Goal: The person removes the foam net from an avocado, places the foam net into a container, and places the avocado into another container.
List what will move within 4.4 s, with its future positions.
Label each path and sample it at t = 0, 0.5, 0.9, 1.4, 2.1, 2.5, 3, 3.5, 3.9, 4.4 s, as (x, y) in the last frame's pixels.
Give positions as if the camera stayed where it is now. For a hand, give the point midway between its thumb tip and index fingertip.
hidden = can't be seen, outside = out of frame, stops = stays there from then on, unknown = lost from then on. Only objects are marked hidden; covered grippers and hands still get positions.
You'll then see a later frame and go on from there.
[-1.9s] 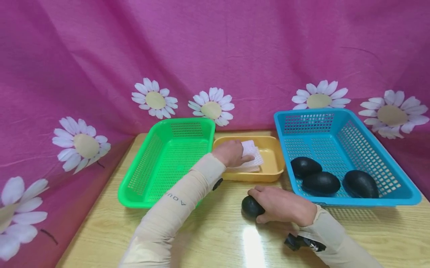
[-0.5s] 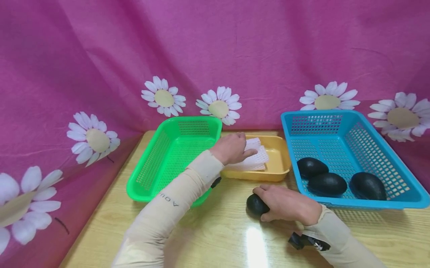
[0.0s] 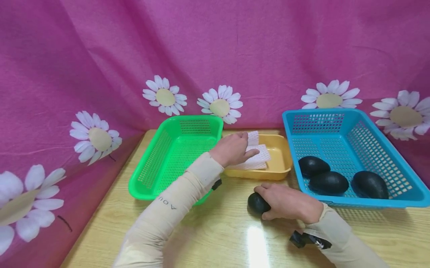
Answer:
white foam net: (249, 139) (247, 138) (240, 140) stops
left hand: (252, 145) (254, 147) (249, 148) (253, 153) (263, 164) (268, 172) (265, 177) stops

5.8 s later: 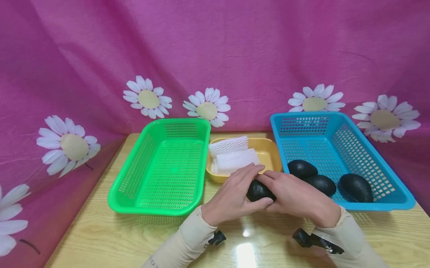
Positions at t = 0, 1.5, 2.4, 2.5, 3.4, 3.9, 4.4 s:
dark avocado: (262, 191) (288, 169) (308, 165) (310, 164) (328, 161) stops
left hand: (267, 182) (276, 173) (282, 170) (283, 170) (288, 169) (295, 172) (295, 173)
right hand: (259, 189) (282, 170) (300, 163) (303, 162) (322, 159) stops

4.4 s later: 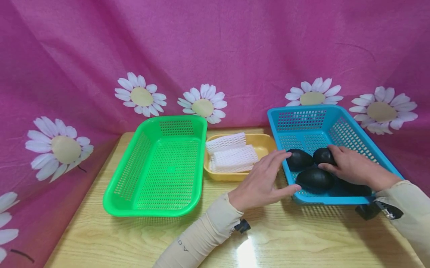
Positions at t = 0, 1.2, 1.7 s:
dark avocado: (326, 158) (318, 164) (319, 165)
right hand: (321, 155) (312, 162) (317, 159)

